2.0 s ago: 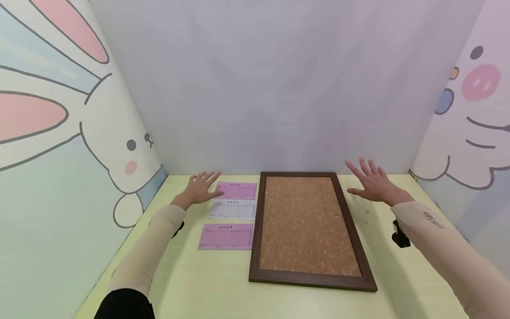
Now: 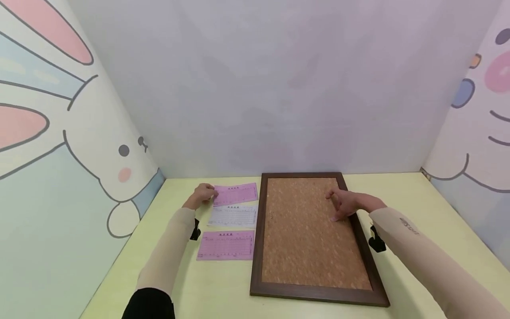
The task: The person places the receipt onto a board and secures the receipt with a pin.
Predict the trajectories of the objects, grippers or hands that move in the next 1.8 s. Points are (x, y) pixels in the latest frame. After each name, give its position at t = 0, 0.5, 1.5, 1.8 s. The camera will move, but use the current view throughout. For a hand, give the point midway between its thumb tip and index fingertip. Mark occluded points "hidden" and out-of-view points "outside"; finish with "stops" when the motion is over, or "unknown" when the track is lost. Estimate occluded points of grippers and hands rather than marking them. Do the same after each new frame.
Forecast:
pink paper receipt: (235, 194) (229, 192) (251, 171) (267, 176)
left hand: (214, 194) (205, 191) (227, 175) (241, 176)
right hand: (333, 213) (332, 210) (322, 191) (313, 178)

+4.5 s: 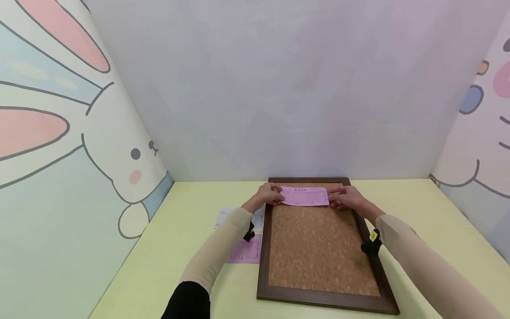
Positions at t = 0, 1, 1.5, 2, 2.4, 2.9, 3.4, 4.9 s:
small metal thumbtack: hidden (385, 221) (376, 213) (369, 206) stops
right hand: (332, 195) (381, 216) (392, 226) (376, 211) stops

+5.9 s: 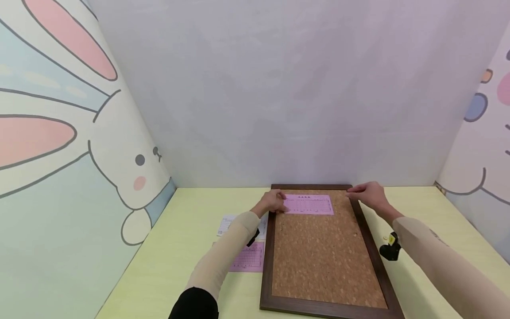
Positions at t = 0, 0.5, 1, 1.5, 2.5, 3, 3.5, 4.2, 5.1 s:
small metal thumbtack: (347, 194) (323, 194) (310, 195) (306, 195) stops
right hand: (351, 197) (327, 196) (312, 197) stops

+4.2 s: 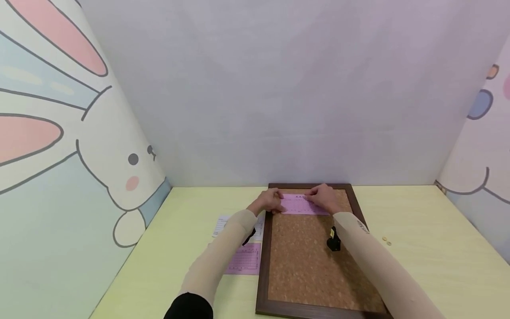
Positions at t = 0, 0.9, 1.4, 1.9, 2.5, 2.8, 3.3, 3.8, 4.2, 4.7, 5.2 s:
white paper receipt: (223, 223) (223, 223) (223, 223) (223, 223) (223, 223) (223, 223) (223, 223) (223, 223) (230, 231) stops
left hand: (285, 206) (285, 206) (284, 206) (285, 208) (285, 207) (286, 208) (247, 223) (213, 227) (213, 228) (213, 232) (210, 228)
right hand: (308, 199) (308, 198) (307, 198) (313, 206) (352, 213) stops

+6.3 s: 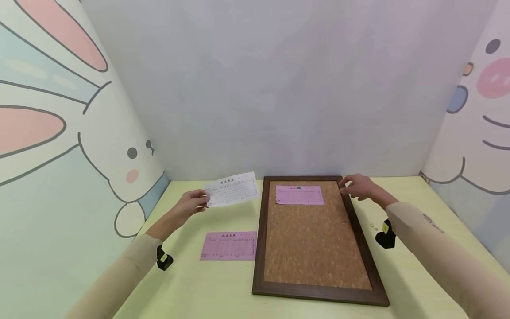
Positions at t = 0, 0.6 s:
white paper receipt: (232, 190) (257, 200)
left hand: (208, 199) (231, 206)
right hand: (343, 191) (302, 200)

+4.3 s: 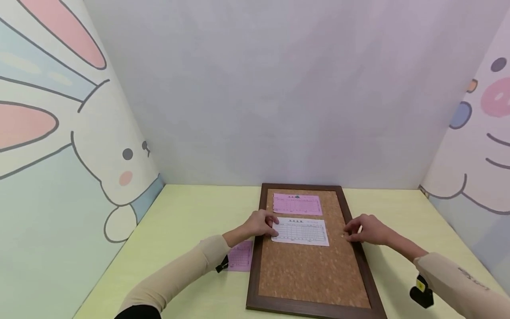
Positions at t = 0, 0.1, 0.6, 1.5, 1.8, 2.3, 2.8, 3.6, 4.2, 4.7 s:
small metal thumbtack: hidden hidden hidden (337, 218) (301, 232) (315, 231) stops
right hand: (349, 239) (352, 236) (376, 237) (339, 224) (304, 236) (316, 236) stops

